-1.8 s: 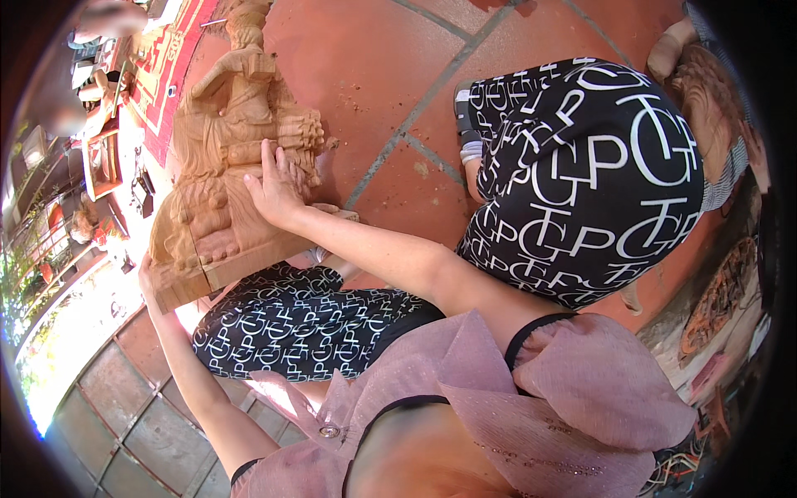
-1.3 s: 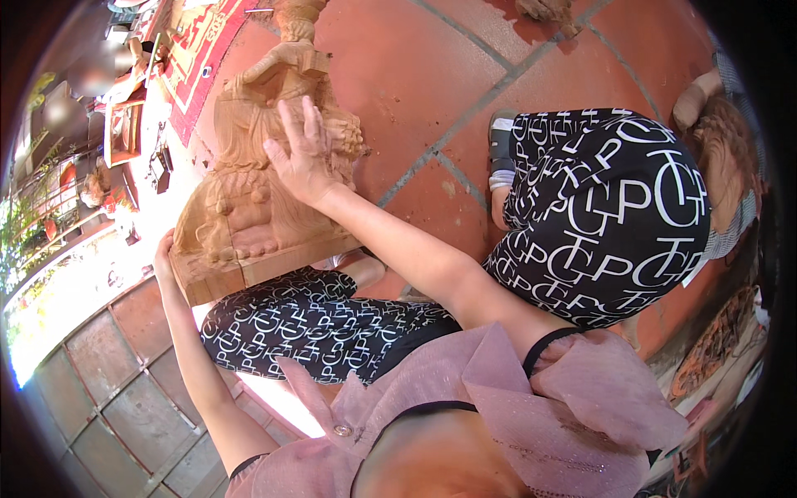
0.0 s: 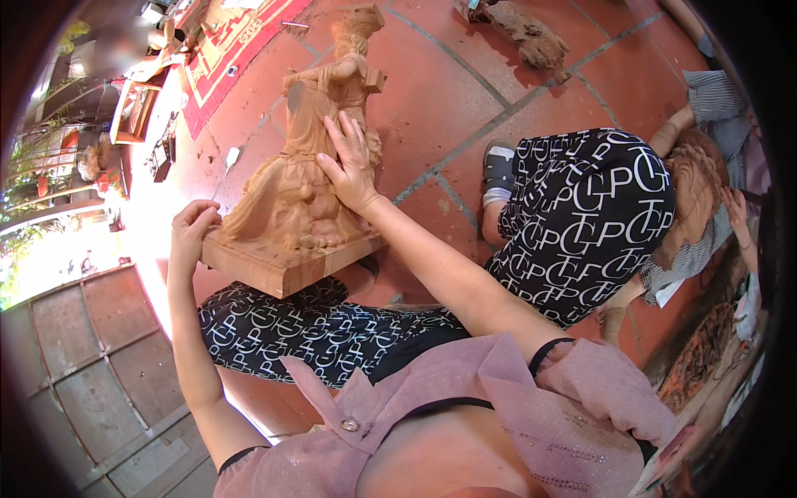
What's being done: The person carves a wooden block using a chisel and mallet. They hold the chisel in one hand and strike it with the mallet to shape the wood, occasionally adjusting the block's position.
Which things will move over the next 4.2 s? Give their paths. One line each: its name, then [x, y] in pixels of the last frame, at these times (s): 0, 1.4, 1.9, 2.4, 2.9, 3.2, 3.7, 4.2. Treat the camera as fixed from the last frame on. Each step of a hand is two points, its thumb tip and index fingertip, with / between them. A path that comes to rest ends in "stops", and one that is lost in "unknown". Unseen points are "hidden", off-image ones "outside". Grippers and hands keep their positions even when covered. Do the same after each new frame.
light wooden carved statue: [314, 168] [314, 191] [307, 189] [286, 217] [274, 203] [270, 212] [286, 183] [292, 171]
left hand: [212, 209]/[216, 207] [191, 197]/[195, 189] [196, 195]/[201, 188] [205, 200]/[210, 195] [166, 202]/[166, 188] [113, 300]/[99, 290] [281, 290]/[280, 287] [270, 247]/[289, 251]
right hand: [321, 156]/[326, 123] [337, 144]/[379, 114] [313, 124]/[358, 73] [249, 213]/[247, 173] [272, 194]/[249, 176] [240, 217]/[242, 198] [246, 163]/[268, 176] [250, 155]/[270, 169]

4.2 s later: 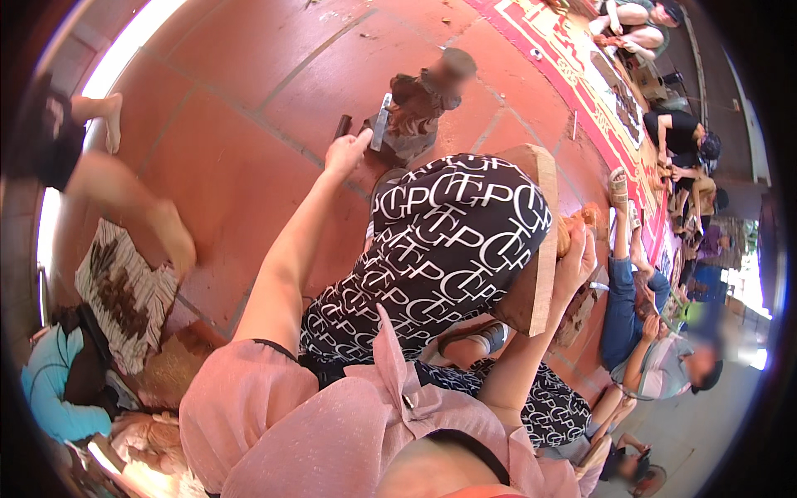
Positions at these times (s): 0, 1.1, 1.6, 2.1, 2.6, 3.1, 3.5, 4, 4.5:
light wooden carved statue: [548, 237] [562, 273] [510, 234] [511, 237] [510, 232] [516, 241] [573, 270] stops
flat metal scraper blade: [381, 122] [645, 268] [583, 251] [590, 265] [578, 253] [594, 276] [571, 249] [570, 262] [582, 269]
left hand: [368, 134]/[359, 153] [618, 242]/[621, 224] [536, 204]/[523, 195] [538, 208]/[525, 198] [538, 207]/[525, 195] [553, 198]/[554, 185] [557, 299]/[577, 300] [534, 290]/[541, 290] [543, 295]/[563, 300]
right hand: [580, 223]/[563, 232] [653, 262]/[644, 245] [575, 243]/[577, 235] [580, 252]/[583, 247] [574, 244]/[576, 240] [589, 256]/[593, 252] [558, 240]/[560, 247] [549, 231]/[557, 238] [562, 237]/[566, 247]

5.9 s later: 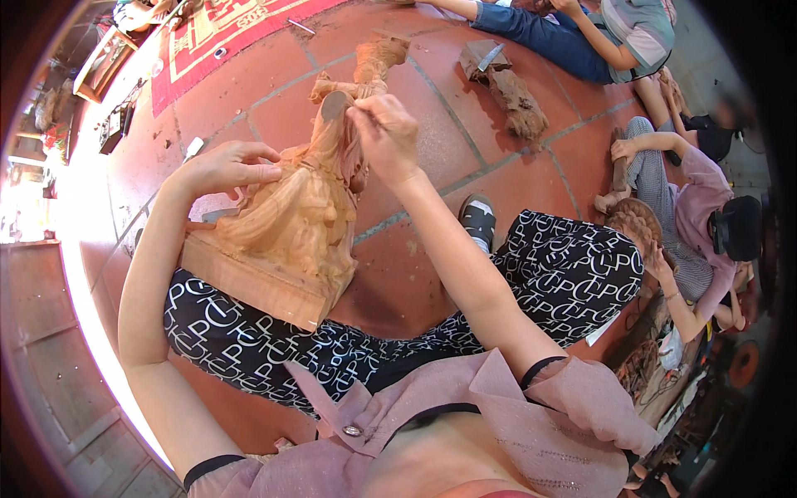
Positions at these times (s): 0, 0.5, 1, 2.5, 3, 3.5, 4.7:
flat metal scraper blade: [370, 118] [355, 158] [372, 111] [394, 90] [390, 85] [399, 81] [406, 82]
right hand: [347, 119]/[355, 116] [339, 145]/[346, 143] [357, 112]/[362, 107] [365, 82]/[371, 77] [360, 81]/[363, 79] [362, 80]/[365, 76] [377, 82]/[383, 74]

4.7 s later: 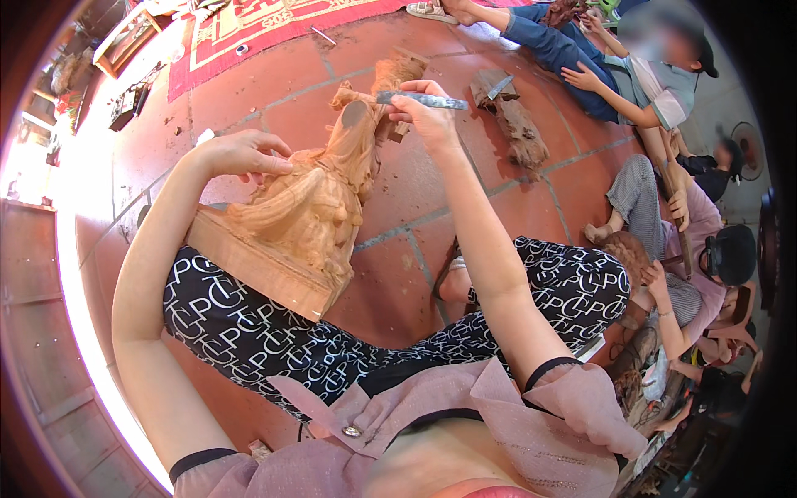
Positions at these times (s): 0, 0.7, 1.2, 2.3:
flat metal scraper blade: [423, 100] [400, 104] [413, 91] [388, 82]
left hand: [288, 169]/[284, 159] [288, 171]/[286, 160] [288, 168]/[285, 159] [269, 162]/[273, 153]
right hand: [396, 96]/[403, 89] [378, 100]/[382, 101] [383, 96]/[385, 98] [358, 93]/[362, 96]

